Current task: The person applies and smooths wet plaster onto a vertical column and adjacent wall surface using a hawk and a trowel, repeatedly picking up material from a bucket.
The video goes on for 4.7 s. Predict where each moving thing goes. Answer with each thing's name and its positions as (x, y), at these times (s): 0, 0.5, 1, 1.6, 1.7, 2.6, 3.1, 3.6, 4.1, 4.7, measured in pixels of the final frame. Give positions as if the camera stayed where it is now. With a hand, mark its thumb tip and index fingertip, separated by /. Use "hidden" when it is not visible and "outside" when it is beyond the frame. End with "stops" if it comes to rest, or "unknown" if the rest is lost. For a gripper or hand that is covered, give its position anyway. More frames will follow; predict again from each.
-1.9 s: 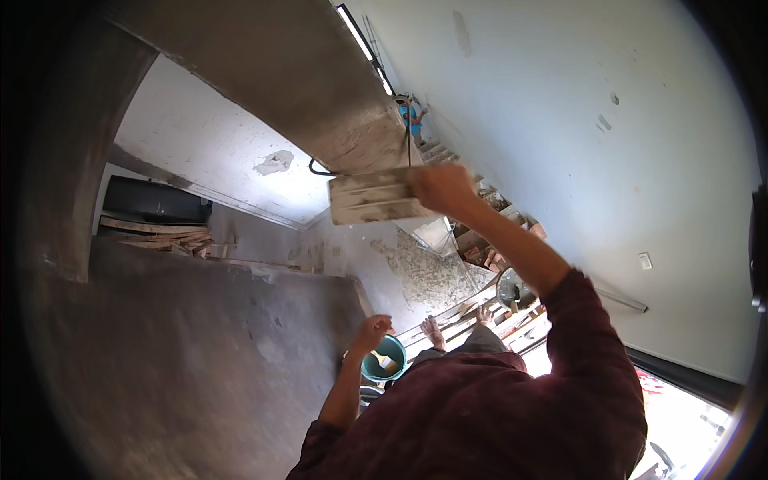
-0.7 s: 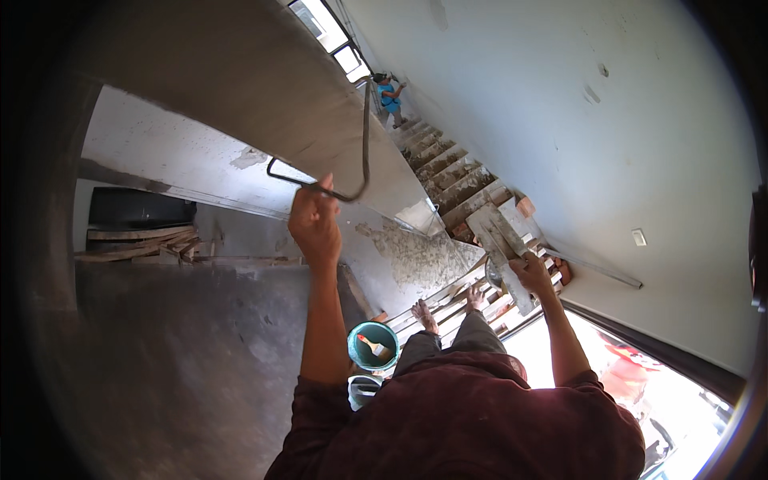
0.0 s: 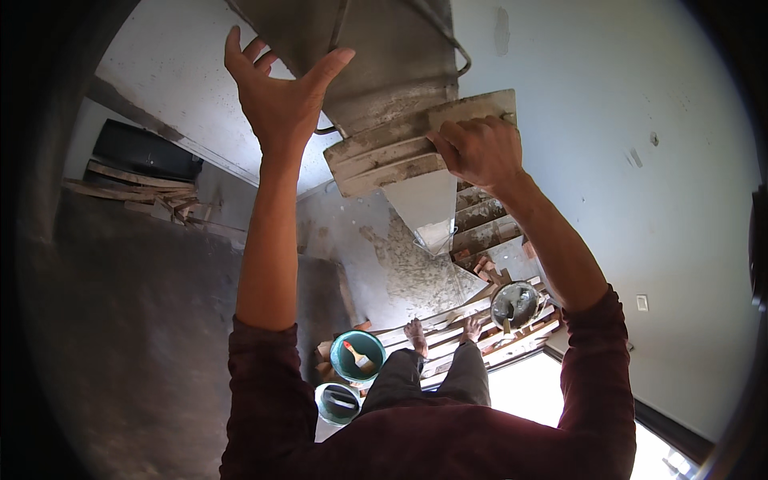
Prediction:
long rectangular plastering trowel: (418, 144) (406, 123) (406, 149) (438, 140) (430, 131) (413, 158) (418, 179) (425, 175) (411, 160) (416, 161)
left hand: (353, 56)/(248, 33) (365, 36)/(263, 13) (367, 47)/(267, 19) (365, 42)/(275, 17) (358, 47)/(272, 17) unknown
right hand: (434, 134)/(458, 145) (421, 118)/(444, 129) (420, 147)/(435, 151) (466, 130)/(488, 145) (457, 119)/(480, 134) (439, 149)/(456, 160) (438, 174)/(450, 185) (447, 172)/(462, 184) (429, 164)/(436, 166) (433, 157)/(445, 164)

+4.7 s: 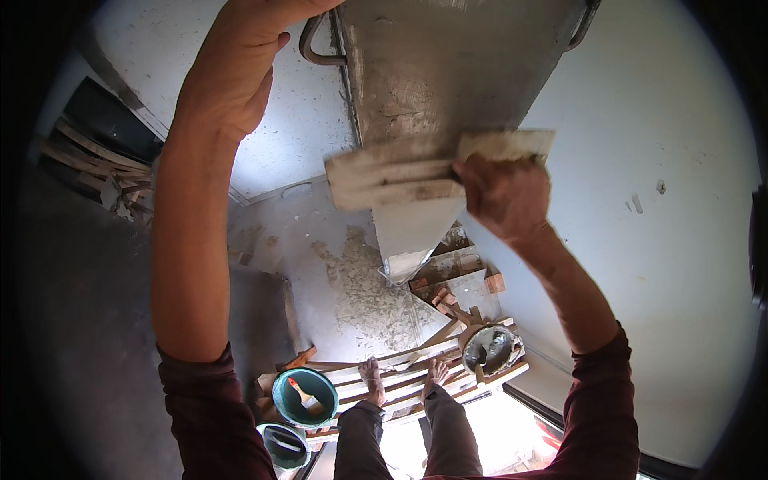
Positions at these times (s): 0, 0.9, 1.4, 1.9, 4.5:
long rectangular plastering trowel: (434, 168) (458, 197) (471, 86) (455, 141) (417, 143)
right hand: (462, 166)/(478, 181) (488, 196)/(501, 203) (536, 88)/(565, 117) (499, 140)/(525, 161) (475, 150)/(480, 143)

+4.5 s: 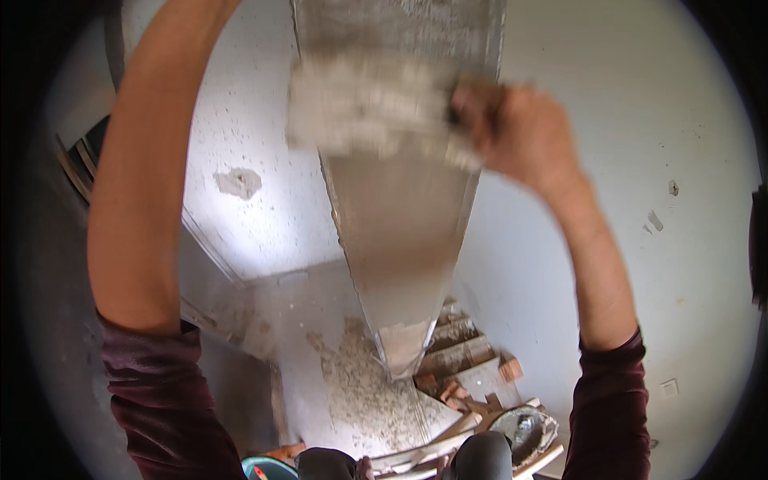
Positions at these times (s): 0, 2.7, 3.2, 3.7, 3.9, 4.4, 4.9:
long rectangular plastering trowel: (396, 108) (417, 297) (419, 211) (424, 256) (421, 240) (451, 250) (419, 333)
right hand: (469, 103)/(475, 106) (425, 300)/(440, 303) (464, 212)/(478, 212) (448, 249)/(459, 247) (462, 242)/(470, 239) (446, 220)/(461, 224) (428, 325)/(435, 320)

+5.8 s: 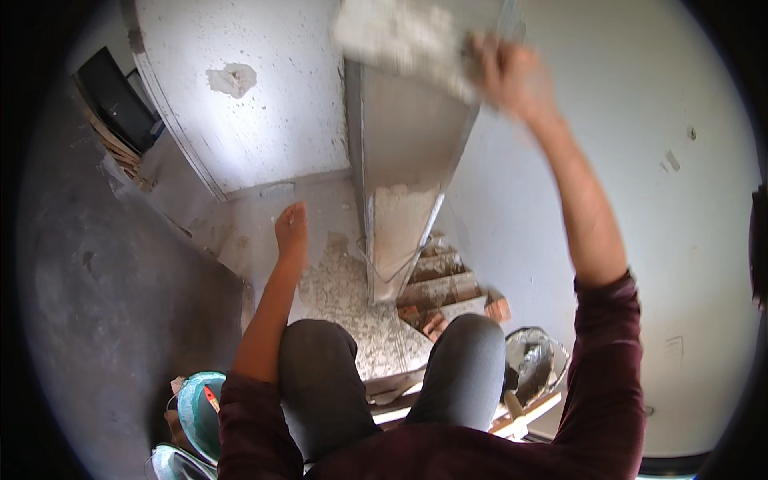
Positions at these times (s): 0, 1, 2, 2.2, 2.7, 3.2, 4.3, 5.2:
long rectangular plastering trowel: (420, 48) (428, 33) (411, 213) (529, 190) (489, 227) (555, 121) outside (424, 137)
left hand: (299, 206)/(304, 207) (296, 209)/(301, 207) (277, 210)/(284, 207) (349, 197)/(361, 202) (426, 238)/(460, 263) (426, 282)/(428, 294) (414, 310)/(410, 307) (393, 322)/(391, 320)
right hand: (472, 53)/(479, 59) (475, 23)/(490, 39) (449, 222)/(445, 230) (522, 188)/(502, 186) (494, 215)/(459, 209) (558, 127)/(542, 151) outside (442, 143)/(451, 145)

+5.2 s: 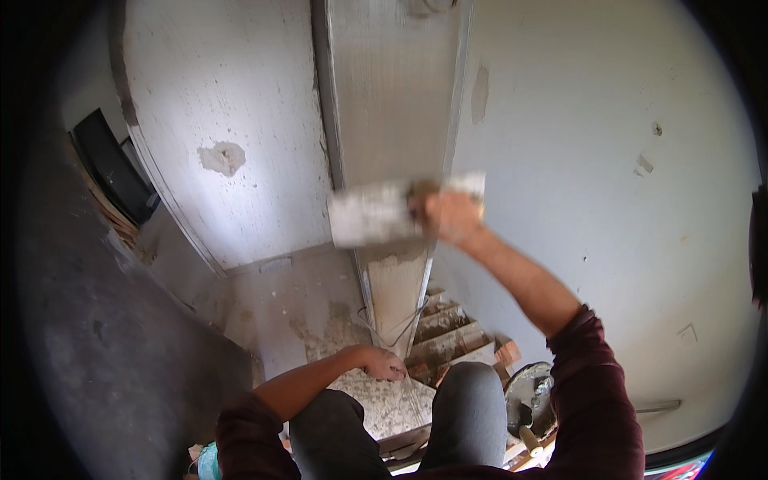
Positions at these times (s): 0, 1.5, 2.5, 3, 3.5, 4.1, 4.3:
long rectangular plastering trowel: (402, 210) (397, 259) (522, 316) (535, 366) (542, 410) stops
left hand: (400, 381)/(398, 379) (388, 387)/(383, 387) (310, 457)/(298, 453) outside outside outside outside
right hand: (419, 212)/(429, 212) (422, 254)/(425, 251) (539, 318)/(540, 310) (548, 394)/(552, 388) (539, 335)/(538, 328) (438, 377)/(441, 372) (437, 383)/(444, 377)

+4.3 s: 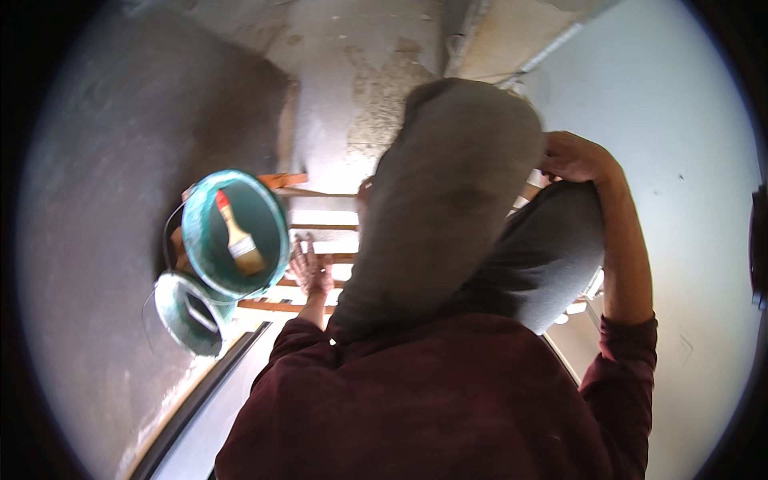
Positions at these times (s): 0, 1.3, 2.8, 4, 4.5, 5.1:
left hand: (330, 255)/(308, 237) (333, 258)/(313, 238) (347, 301)/(339, 290) (482, 98)/(497, 87) (518, 55)/(543, 58) (515, 55)/(532, 56)
right hand: (527, 161)/(531, 159) (568, 119)/(551, 121) (528, 171)/(520, 173) (490, 273)/(498, 253) (499, 266)/(499, 239) (512, 264)/(509, 240)

